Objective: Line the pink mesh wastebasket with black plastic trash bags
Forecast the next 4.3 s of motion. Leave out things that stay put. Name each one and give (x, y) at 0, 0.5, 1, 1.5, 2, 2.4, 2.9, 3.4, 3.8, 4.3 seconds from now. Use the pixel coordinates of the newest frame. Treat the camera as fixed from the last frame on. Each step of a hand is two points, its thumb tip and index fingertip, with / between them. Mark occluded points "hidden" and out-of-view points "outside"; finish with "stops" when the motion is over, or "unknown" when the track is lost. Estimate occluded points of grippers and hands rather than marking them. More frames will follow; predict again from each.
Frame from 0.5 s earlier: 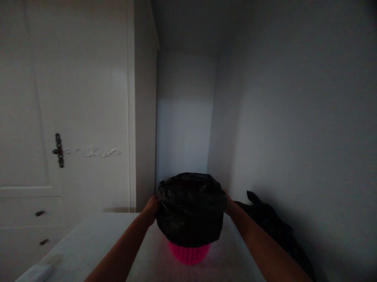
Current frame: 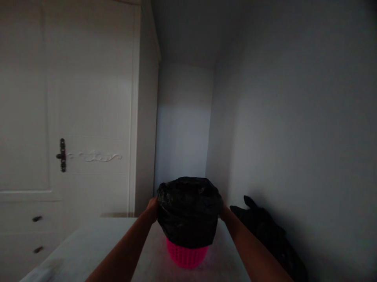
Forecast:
large open black trash bag: (188, 211) (188, 216) (195, 215) (191, 218) (193, 221) stops
left hand: (168, 195)/(166, 199) (161, 194)/(160, 193) (198, 223)/(196, 222) (156, 216)/(158, 208) (165, 224)/(170, 219) stops

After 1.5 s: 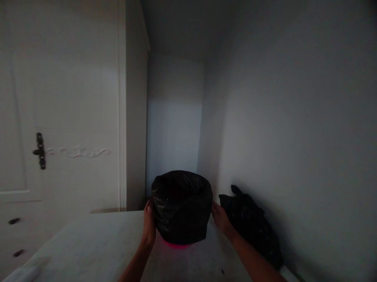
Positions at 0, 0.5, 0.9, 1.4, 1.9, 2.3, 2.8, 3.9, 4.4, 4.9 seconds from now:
left hand: (147, 207)/(150, 200) (157, 213)/(162, 210) stops
right hand: (211, 201)/(206, 202) (205, 223)/(198, 217) (205, 225)/(198, 216) (205, 227)/(197, 221) (206, 228)/(197, 221) (206, 227)/(197, 221) (206, 228)/(197, 222) (206, 226)/(197, 219) stops

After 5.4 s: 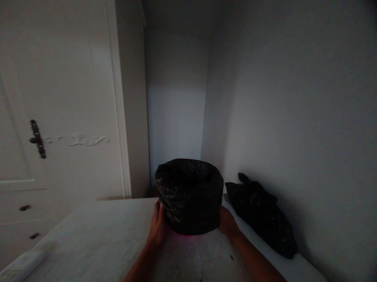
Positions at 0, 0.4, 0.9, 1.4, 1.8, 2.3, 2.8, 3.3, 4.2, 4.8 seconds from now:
large open black trash bag: (190, 197) (190, 197) (190, 197) (190, 197) (190, 197) (190, 197) (190, 197) (190, 197) (187, 195) (186, 185)
left hand: (162, 203)/(165, 197) (162, 203)/(165, 197) (162, 203)/(165, 198) (162, 203)/(165, 197) (162, 202)/(166, 197) (162, 203)/(165, 197) (161, 202)/(166, 197) (161, 203)/(165, 197) (162, 208)/(152, 198) (178, 222)/(173, 208)

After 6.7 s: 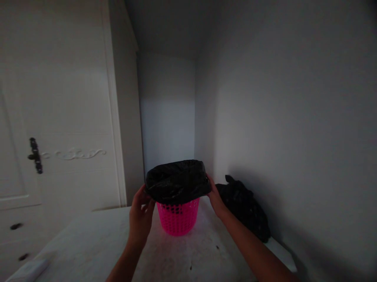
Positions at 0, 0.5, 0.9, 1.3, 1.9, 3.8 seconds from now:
large open black trash bag: (177, 183) (176, 182) (175, 180) (174, 179) (176, 176) (105, 231)
left hand: (155, 197)/(145, 184) (155, 199)/(155, 188) (155, 184)/(154, 194) (160, 179)/(153, 175) (160, 186)/(162, 186) unknown
right hand: (203, 186)/(203, 173) (198, 184)/(200, 172) (198, 179)/(195, 177) (197, 168)/(196, 167) (193, 157)/(194, 160) unknown

